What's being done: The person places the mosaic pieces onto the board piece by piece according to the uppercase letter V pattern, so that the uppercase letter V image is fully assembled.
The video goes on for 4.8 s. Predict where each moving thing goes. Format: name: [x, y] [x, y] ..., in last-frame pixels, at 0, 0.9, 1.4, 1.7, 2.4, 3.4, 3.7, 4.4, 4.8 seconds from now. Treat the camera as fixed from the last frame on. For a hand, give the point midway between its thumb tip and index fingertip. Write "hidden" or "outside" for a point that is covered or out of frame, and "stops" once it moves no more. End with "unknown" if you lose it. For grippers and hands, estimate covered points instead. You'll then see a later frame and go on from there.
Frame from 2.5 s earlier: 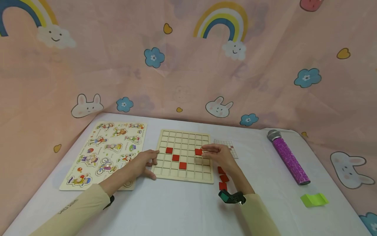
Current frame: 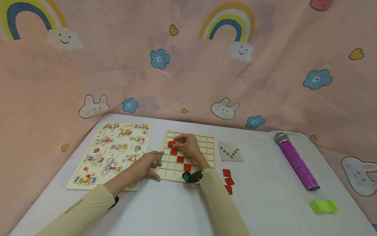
right hand: [179, 142] [176, 142] [179, 141] [186, 141] [215, 148] [233, 169] [234, 169] [237, 167] [233, 164]

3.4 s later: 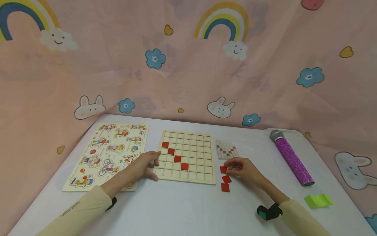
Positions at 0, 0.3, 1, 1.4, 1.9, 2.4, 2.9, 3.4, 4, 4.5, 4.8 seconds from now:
red square mosaic tile: [224, 170] [224, 168] [226, 167] [222, 164] [213, 162] [202, 161] [197, 160] [195, 160] stops
right hand: [230, 167] [231, 167] [233, 165] [230, 162] [220, 159] [209, 158] [204, 158] stops

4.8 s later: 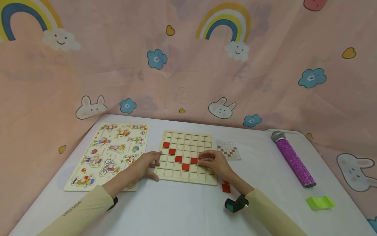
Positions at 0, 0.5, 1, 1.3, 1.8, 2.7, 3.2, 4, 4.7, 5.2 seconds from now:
red square mosaic tile: [226, 182] [226, 182] [226, 182] [226, 182] [227, 180] [227, 171] [224, 164] [211, 156] [205, 154] [203, 155]
right hand: [204, 159] [214, 158] [225, 162] [232, 167] [234, 176] [234, 170] [231, 162] [217, 154] [212, 153] [211, 153]

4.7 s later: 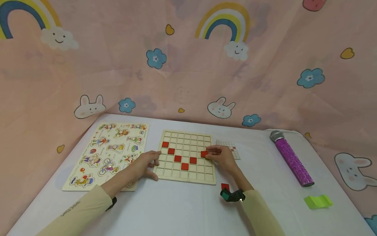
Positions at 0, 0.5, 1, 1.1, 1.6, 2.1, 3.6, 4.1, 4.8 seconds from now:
red square mosaic tile: [225, 187] [225, 187] [225, 187] [225, 187] [225, 187] [225, 187] [225, 187] [227, 184] [228, 173]
right hand: [211, 152] [210, 153] [210, 153] [210, 152] [210, 152] [217, 158] [231, 185] [234, 182] [235, 172]

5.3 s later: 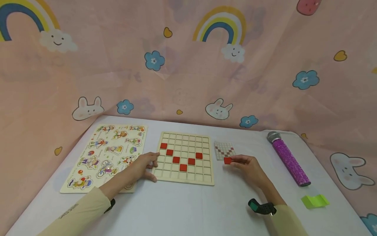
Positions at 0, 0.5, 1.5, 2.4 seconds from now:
red square mosaic tile: [228, 161] [221, 154] [210, 150] [206, 150]
right hand: [234, 160] [227, 153] [216, 148] [215, 149]

